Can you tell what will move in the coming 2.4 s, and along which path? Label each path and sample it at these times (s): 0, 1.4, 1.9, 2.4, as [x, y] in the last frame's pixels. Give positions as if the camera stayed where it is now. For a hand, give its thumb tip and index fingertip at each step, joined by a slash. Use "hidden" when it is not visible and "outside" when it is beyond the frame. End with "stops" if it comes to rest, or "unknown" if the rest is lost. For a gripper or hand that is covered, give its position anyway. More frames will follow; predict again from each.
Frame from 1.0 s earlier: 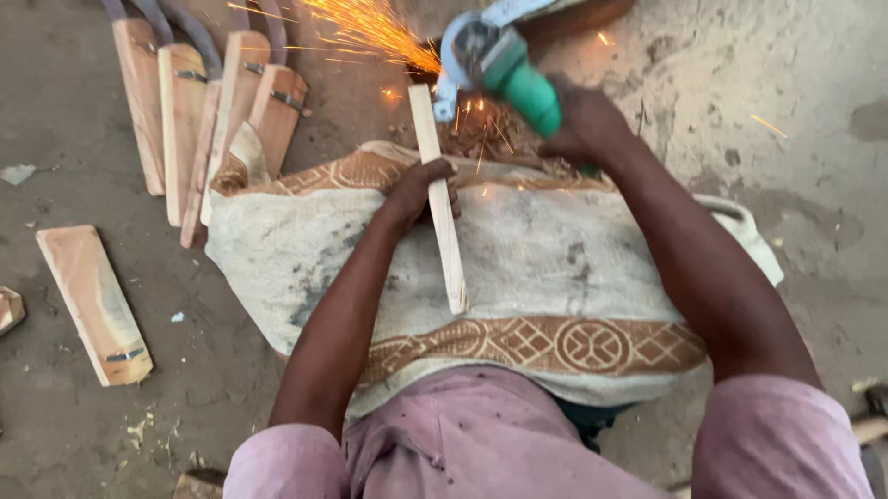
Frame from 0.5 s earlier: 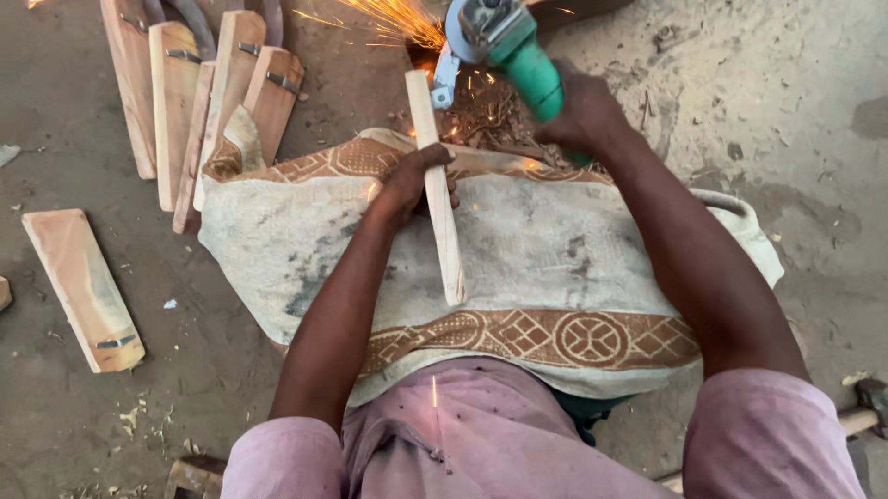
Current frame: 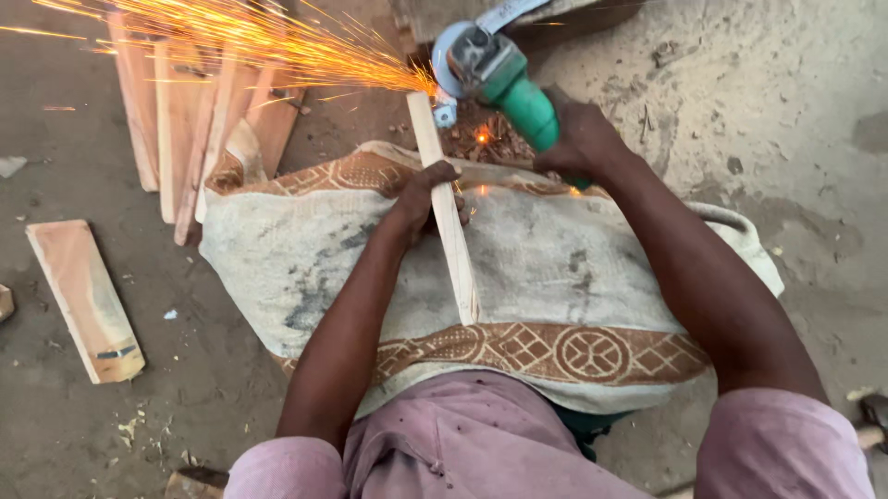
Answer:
green angle grinder: [516, 94] [555, 31] [555, 23] [507, 80]
curved blade cutter with wooden base: [438, 180] [455, 188] [455, 187] [441, 179]
left hand: [453, 172]/[455, 180] [471, 174]/[474, 186] [467, 177]/[472, 184] [453, 176]/[458, 181]
right hand: [536, 159]/[544, 87] [538, 108]/[575, 66] [546, 99]/[574, 54] [536, 146]/[542, 80]

